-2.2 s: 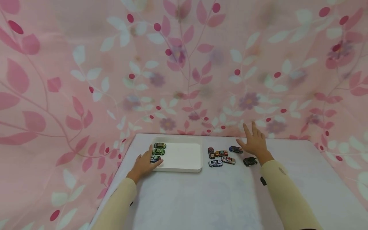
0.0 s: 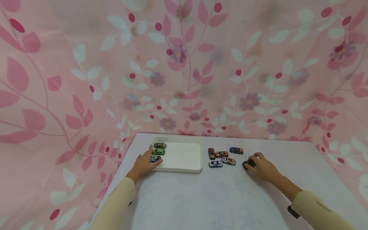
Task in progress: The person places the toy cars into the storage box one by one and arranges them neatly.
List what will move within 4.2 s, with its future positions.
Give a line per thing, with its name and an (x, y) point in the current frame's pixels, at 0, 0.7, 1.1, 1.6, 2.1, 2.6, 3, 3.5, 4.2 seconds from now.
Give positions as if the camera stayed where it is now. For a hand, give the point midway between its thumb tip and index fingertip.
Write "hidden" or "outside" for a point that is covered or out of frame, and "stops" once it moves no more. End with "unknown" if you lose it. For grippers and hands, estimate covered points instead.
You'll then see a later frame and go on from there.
dark green toy armored car: (249, 164) (249, 167) (247, 162) (230, 151) (211, 145) (198, 150) (190, 151) (183, 153) (177, 155)
right hand: (246, 164) (246, 170) (245, 163) (227, 152) (208, 147) (196, 152) (187, 153) (180, 154) (173, 156)

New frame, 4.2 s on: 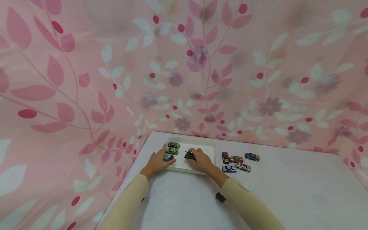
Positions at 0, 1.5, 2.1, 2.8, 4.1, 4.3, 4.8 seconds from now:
dark green toy armored car: (190, 156) (185, 159) stops
right hand: (186, 157) (182, 161) (182, 162) (182, 158) (211, 147) (220, 146) (238, 147)

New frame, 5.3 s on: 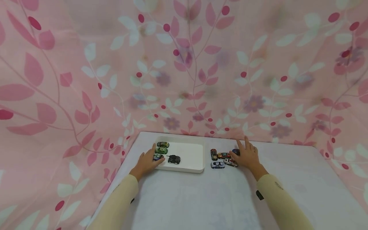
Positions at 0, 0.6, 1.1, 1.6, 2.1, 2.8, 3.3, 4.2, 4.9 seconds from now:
blue and orange toy car: (237, 152) (237, 152) (237, 152) (237, 152) (237, 150) (235, 148) (227, 143) (194, 140) (181, 149)
right hand: (234, 147) (241, 150) (240, 151) (238, 150) (237, 152) (235, 150) (226, 144) (192, 141) (181, 150)

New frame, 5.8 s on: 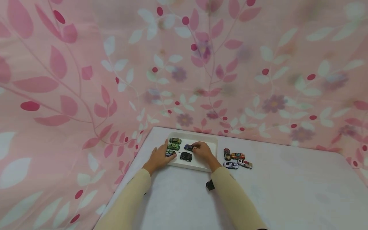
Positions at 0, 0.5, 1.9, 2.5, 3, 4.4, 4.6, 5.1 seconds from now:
right hand: (191, 149) (190, 149) (212, 136) (253, 143) (254, 147) (226, 165) (225, 167) (226, 177)

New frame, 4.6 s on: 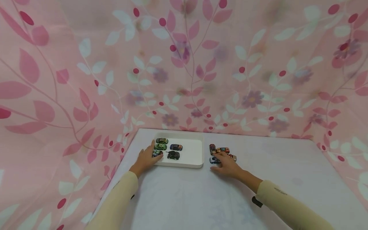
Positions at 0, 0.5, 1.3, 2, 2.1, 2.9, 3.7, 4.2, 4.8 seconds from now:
white and blue toy car: (216, 160) (217, 165) (217, 166) (209, 151) (205, 147) (184, 141) (181, 142) stops
right hand: (211, 162) (212, 171) (215, 170) (207, 153) (203, 149) (181, 142) stops

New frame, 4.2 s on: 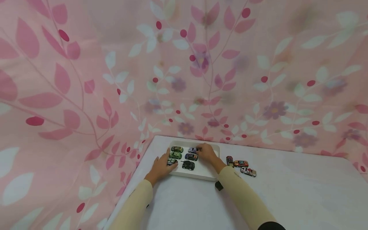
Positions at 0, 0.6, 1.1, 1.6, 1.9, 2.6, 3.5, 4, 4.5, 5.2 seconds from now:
right hand: (195, 151) (194, 151) (196, 146) (212, 143) (231, 142) (248, 147) (248, 164) (248, 169) (246, 174) (242, 177)

